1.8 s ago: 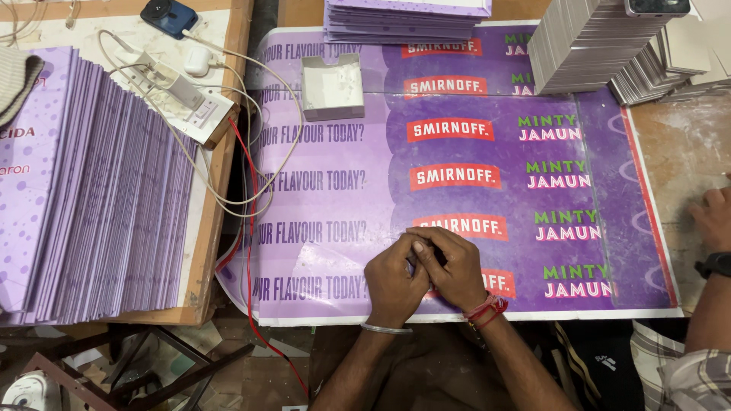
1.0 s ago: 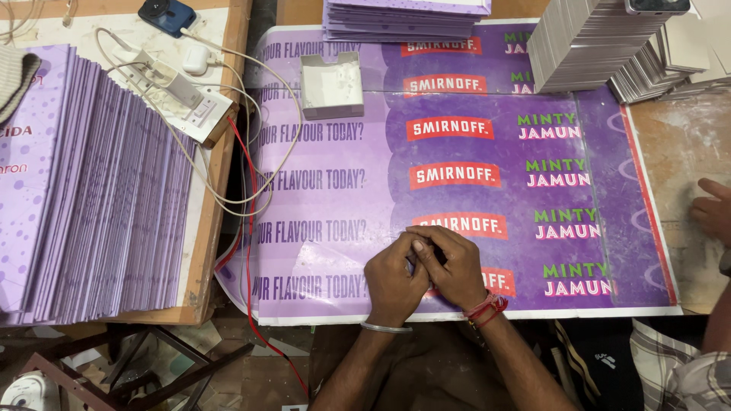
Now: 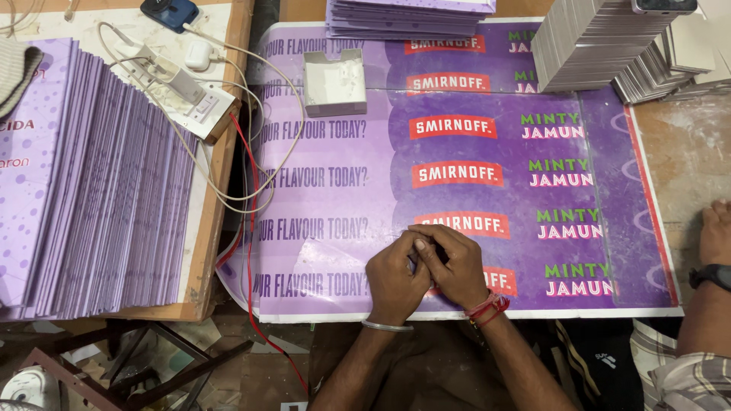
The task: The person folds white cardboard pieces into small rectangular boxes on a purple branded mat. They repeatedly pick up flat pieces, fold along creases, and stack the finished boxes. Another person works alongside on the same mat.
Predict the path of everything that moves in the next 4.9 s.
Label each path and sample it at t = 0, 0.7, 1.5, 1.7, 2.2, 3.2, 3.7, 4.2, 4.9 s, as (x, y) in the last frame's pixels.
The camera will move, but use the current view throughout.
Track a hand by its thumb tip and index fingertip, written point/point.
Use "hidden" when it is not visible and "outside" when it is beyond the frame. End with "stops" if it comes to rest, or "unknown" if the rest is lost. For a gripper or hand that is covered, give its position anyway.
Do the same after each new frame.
left hand: (427, 244)/(422, 242) (424, 245)/(421, 239) (456, 254)/(457, 246) (468, 262)/(475, 252) (470, 259)/(470, 258) (470, 264)/(473, 254) (471, 262)/(476, 249) (466, 260)/(470, 250) (463, 252)/(462, 246)
right hand: (416, 240)/(413, 228) (414, 240)/(410, 230) outside outside (652, 256)/(671, 240) (490, 243)/(471, 245) (487, 243)/(471, 246) (483, 241)/(467, 246) (444, 102)/(451, 100)

